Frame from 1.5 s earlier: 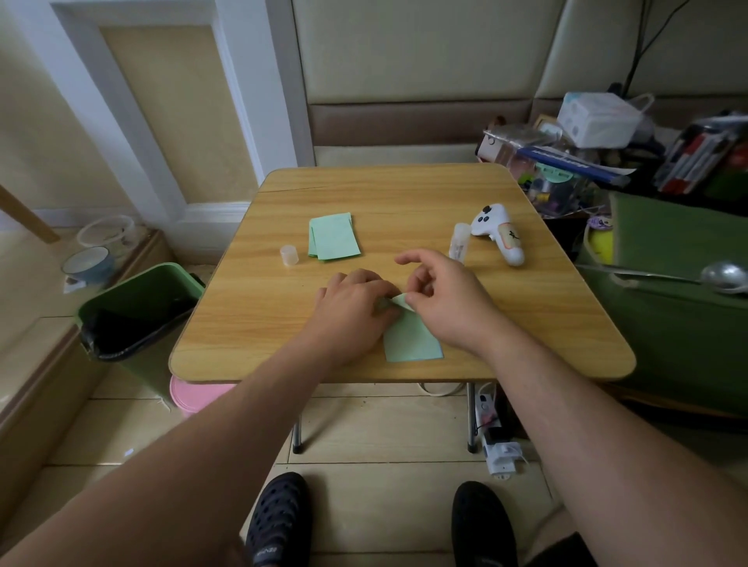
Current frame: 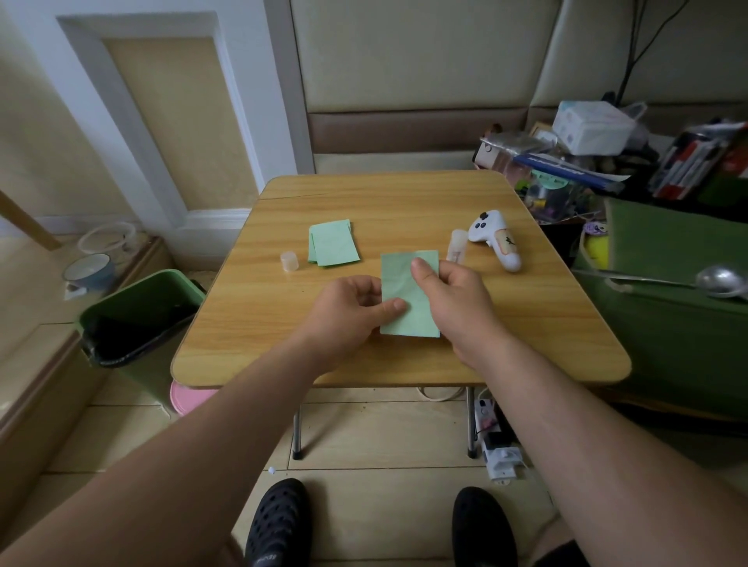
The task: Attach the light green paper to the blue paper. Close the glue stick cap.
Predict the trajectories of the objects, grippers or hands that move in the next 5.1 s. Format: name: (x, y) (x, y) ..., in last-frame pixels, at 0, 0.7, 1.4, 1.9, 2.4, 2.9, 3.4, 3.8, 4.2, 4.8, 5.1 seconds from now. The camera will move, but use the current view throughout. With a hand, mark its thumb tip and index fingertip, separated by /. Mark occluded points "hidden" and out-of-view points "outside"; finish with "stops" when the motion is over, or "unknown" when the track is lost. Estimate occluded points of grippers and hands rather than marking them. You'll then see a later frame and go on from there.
light green paper sheet: (409, 293) (398, 273) (359, 235) (339, 195) (328, 210) stops
white glue stick: (457, 247) (457, 247) (457, 247) (457, 247) (457, 247) (457, 247) (457, 247) (420, 239) (387, 236) (388, 246) (384, 243)
left hand: (403, 306)/(398, 299) (377, 256)/(385, 288) (343, 239)/(362, 272) (334, 256)/(343, 270) (323, 256)/(322, 265) (332, 261)/(338, 262) (410, 270)/(410, 273) (401, 246)/(401, 240) (371, 228)/(396, 229) (381, 233)/(401, 239) (375, 229)/(397, 230)
right hand: (415, 259)/(405, 280) (423, 236)/(430, 281) (392, 262)/(386, 290) (373, 246)/(364, 252) (356, 246)/(357, 245) (368, 258)/(356, 245) (465, 263)/(484, 247) (417, 246)/(416, 245) (420, 238)/(379, 286) (383, 278)/(397, 285) (419, 255)/(376, 301)

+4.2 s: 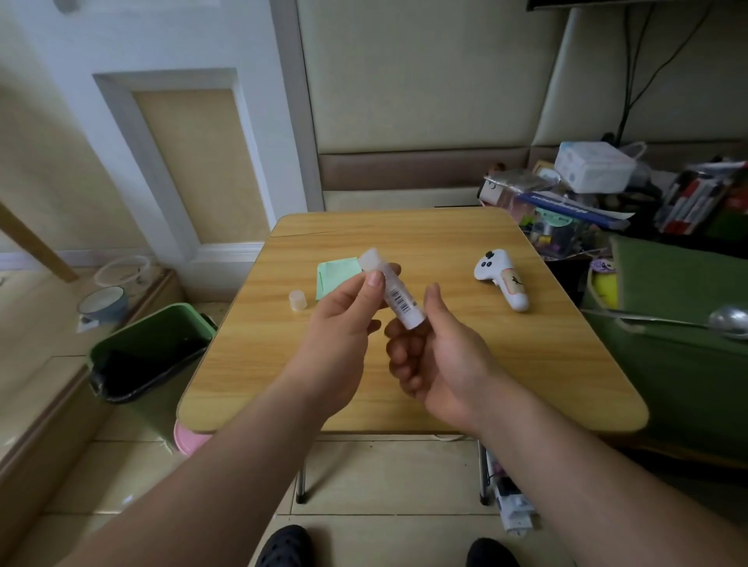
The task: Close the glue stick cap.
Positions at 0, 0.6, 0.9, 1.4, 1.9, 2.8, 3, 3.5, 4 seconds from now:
white glue stick: (393, 289) (395, 298) (390, 295) (389, 293) (399, 293) (378, 300) (380, 300) (383, 296) (390, 309)
small translucent glue cap: (297, 300) (297, 300) (297, 300) (297, 300) (314, 292) (345, 278) (347, 279) (356, 281) (383, 283)
left hand: (378, 276)/(402, 275) (388, 282)/(407, 285) (382, 277)/(403, 276) (379, 281)/(398, 276) (361, 294)/(355, 256) (337, 272)/(343, 274) (338, 274)/(346, 272) (350, 279)/(357, 273) (377, 283)/(375, 255)
right hand: (426, 284)/(386, 333) (389, 325)/(404, 330) (425, 301)/(383, 347) (422, 291)/(387, 326) (407, 319)/(406, 300) (398, 315)/(396, 310) (401, 313)/(401, 312) (401, 307)/(407, 304) (388, 333)/(401, 326)

